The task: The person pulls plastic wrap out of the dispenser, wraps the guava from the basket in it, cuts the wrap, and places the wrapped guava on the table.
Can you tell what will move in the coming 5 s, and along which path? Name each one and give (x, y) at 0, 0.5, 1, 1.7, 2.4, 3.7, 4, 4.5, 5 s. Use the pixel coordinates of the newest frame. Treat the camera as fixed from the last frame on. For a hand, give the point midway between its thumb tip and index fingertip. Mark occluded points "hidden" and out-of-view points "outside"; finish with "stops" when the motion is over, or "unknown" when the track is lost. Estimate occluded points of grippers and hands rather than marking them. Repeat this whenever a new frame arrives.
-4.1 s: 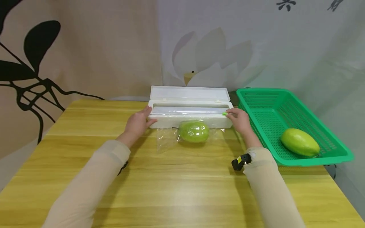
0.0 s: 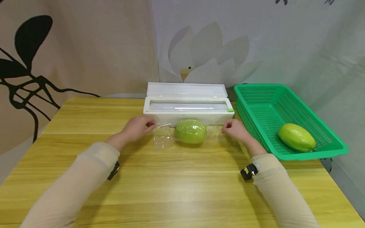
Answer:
green guava: (191, 132) (192, 139) (191, 136) (189, 134) (191, 136) (192, 141) stops
clear plastic wrap sheet: (189, 132) (190, 136) (191, 134) (191, 133) (191, 134) (191, 139) (186, 138) (187, 138) (191, 140)
right hand: (221, 130) (219, 132) (216, 120) (209, 136) (210, 134) (193, 141) stops

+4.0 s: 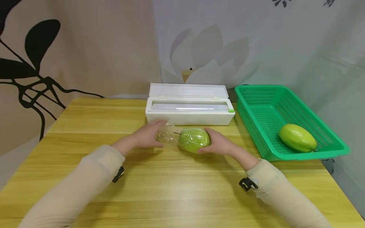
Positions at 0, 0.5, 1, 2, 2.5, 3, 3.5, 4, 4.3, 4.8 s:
green guava: (194, 141) (195, 140) (194, 142) (194, 141) (195, 142) (194, 147) (198, 145) (194, 142) (186, 136) (149, 111)
clear plastic wrap sheet: (186, 137) (188, 137) (192, 139) (194, 140) (194, 141) (194, 146) (197, 144) (194, 141) (186, 136) (149, 112)
left hand: (163, 133) (164, 134) (181, 130) (187, 139) (188, 139) (186, 139) (180, 138) (182, 141) (172, 133) (138, 110)
right hand: (196, 141) (196, 141) (195, 142) (196, 139) (197, 143) (196, 143) (200, 140) (198, 142) (189, 136) (155, 114)

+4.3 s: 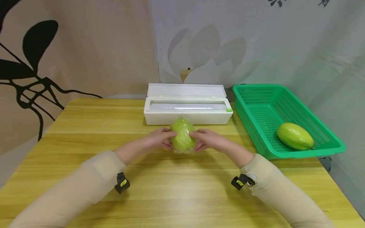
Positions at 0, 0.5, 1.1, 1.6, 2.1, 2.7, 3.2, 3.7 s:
green guava: (183, 135) (147, 111) (126, 107) (125, 113) (125, 118) (132, 114) stops
clear plastic wrap sheet: (183, 135) (146, 111) (126, 107) (125, 113) (125, 118) (131, 115) stops
left hand: (170, 132) (136, 110) (116, 104) (115, 110) (114, 115) (137, 101) (159, 109) unknown
right hand: (187, 135) (153, 114) (132, 110) (129, 119) (127, 124) (181, 110) (221, 108) unknown

